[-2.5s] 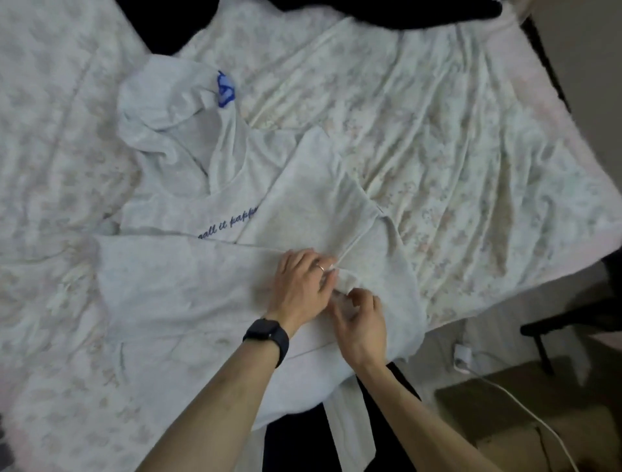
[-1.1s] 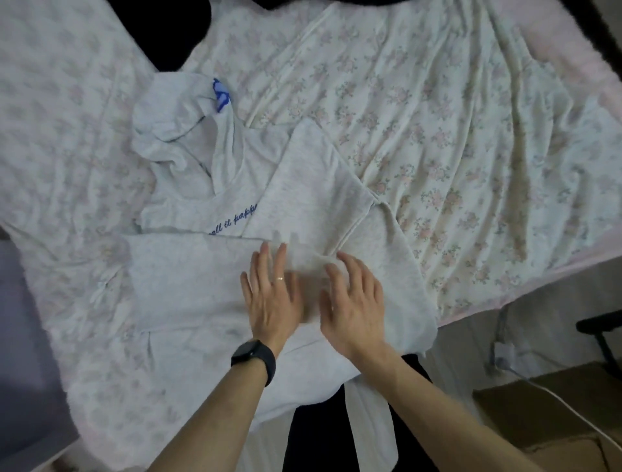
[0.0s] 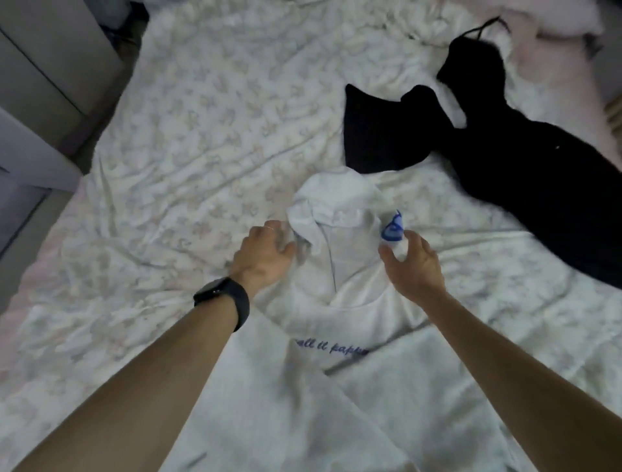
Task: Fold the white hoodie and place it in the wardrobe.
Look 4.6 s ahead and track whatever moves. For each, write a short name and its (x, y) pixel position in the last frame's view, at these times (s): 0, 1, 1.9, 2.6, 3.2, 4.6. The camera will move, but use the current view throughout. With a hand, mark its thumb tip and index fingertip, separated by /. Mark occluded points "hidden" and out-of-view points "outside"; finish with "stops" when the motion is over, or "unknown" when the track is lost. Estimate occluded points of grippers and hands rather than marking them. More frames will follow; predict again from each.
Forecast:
white hoodie: (340, 365) (333, 417) (324, 463) (323, 436) outside outside
left hand: (294, 241)/(283, 228) (275, 293)/(284, 283) (271, 283)/(252, 278) (302, 378)/(301, 336) outside outside
right hand: (383, 247)/(403, 235) (421, 312)/(428, 298) (401, 304)/(418, 334) (361, 381)/(382, 341) outside outside

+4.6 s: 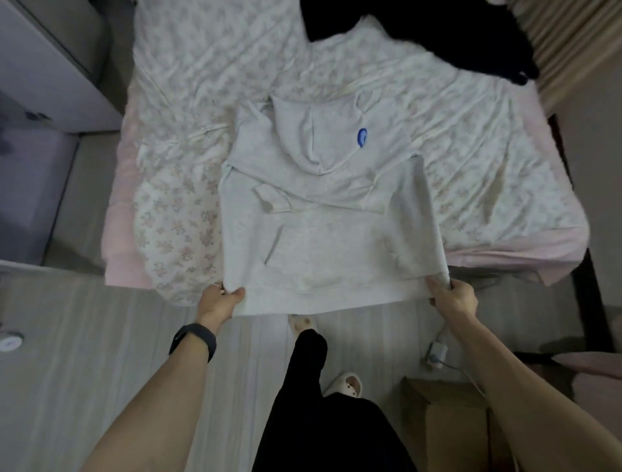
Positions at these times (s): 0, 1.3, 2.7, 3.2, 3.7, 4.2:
white hoodie: (328, 209) (325, 185) (326, 168) stops
left hand: (244, 290)/(237, 289) (182, 176)/(186, 172) (246, 121)/(238, 128) (242, 121)/(238, 128) (231, 191)/(224, 204) (229, 214)/(218, 227)
right hand: (431, 277)/(431, 290) (482, 159)/(486, 158) (407, 124)/(412, 132) (408, 126)/(413, 128) (422, 198)/(434, 212) (420, 211)/(430, 213)

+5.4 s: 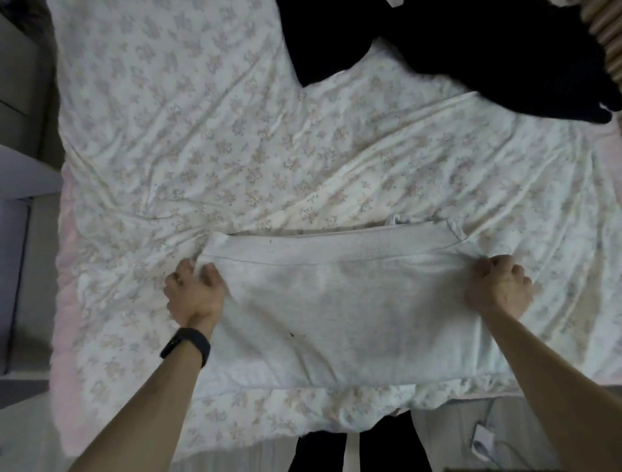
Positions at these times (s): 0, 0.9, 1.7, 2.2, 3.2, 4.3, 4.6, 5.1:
white hoodie: (345, 311) (337, 316) (360, 302) (384, 321) (285, 369) (261, 322) (264, 322) (266, 319)
left hand: (207, 265)/(189, 264) (327, 283)/(323, 256) (478, 365)/(481, 333) (512, 372)/(501, 341) (248, 419)/(263, 412) (210, 296)/(210, 299) (218, 299)/(209, 278) (228, 272)/(210, 249)
right hand: (489, 264)/(494, 266) (411, 261)/(421, 233) (478, 282)/(477, 280) (492, 269)/(481, 285) (270, 289)/(278, 291) (283, 284)/(304, 251) (285, 279)/(304, 244) (288, 309)/(314, 275)

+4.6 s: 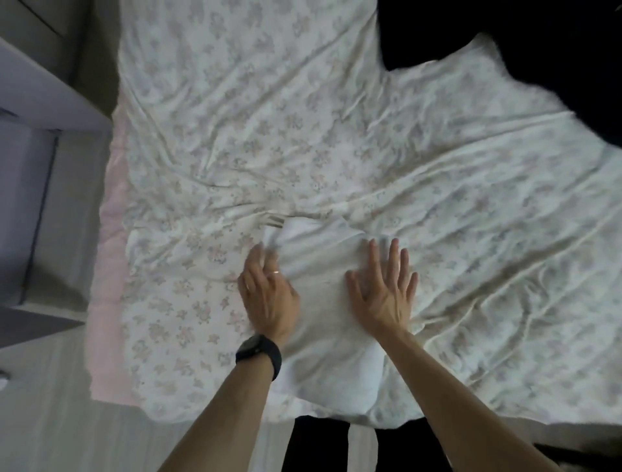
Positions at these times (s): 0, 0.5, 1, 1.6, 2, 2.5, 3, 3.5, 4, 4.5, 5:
white hoodie: (326, 311) (323, 307) (329, 315) (319, 303) (322, 299) (327, 316) (336, 313) (330, 310) (322, 323) (305, 343) hidden
left hand: (281, 279)/(273, 256) (290, 253)/(274, 225) (307, 220)/(297, 222) (287, 275)/(277, 246) (289, 337)/(285, 307) (270, 307)/(264, 299) (286, 303)/(275, 286) (292, 293)/(267, 275) (281, 324)/(258, 275) (207, 360)/(160, 247) unknown
right hand: (352, 272)/(376, 241) (347, 301)/(377, 272) (382, 242)/(388, 246) (333, 306)/(359, 273) (324, 367)/(333, 329) (346, 355)/(383, 321) (369, 333)/(388, 296) (366, 324)/(385, 288) (362, 344)/(388, 307) (397, 362)/(447, 266) unknown

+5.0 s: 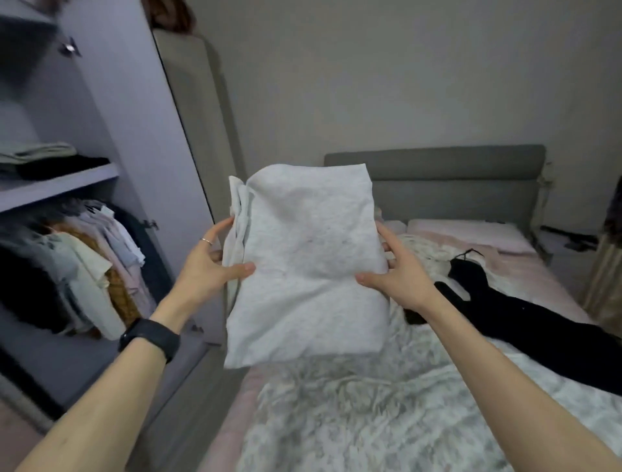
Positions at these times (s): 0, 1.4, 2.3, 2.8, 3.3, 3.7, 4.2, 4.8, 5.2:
white hoodie: (306, 263) (98, 187) (26, 133) outside outside outside outside outside outside
left hand: (255, 271)/(239, 222) (52, 193)/(31, 156) outside outside outside outside outside outside outside
right hand: (356, 277)/(369, 222) (138, 186)/(137, 148) (62, 132)/(53, 105) outside outside outside outside outside outside

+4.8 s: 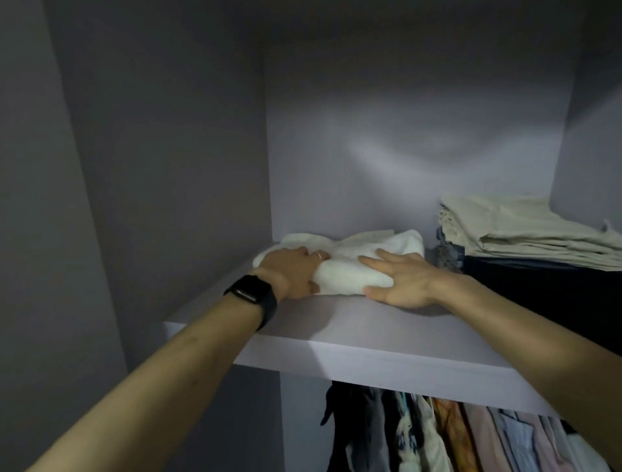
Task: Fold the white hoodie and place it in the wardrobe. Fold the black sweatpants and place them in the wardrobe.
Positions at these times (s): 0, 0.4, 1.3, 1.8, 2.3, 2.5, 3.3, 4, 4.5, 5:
white hoodie: (342, 263) (308, 249) (309, 252) (309, 252) hidden hidden hidden hidden hidden hidden
left hand: (321, 287)/(326, 255) (285, 269)/(287, 241) (298, 308)/(300, 293) outside unknown
right hand: (364, 289)/(360, 254) (324, 276)/(321, 248) (351, 314)/(348, 299) outside unknown

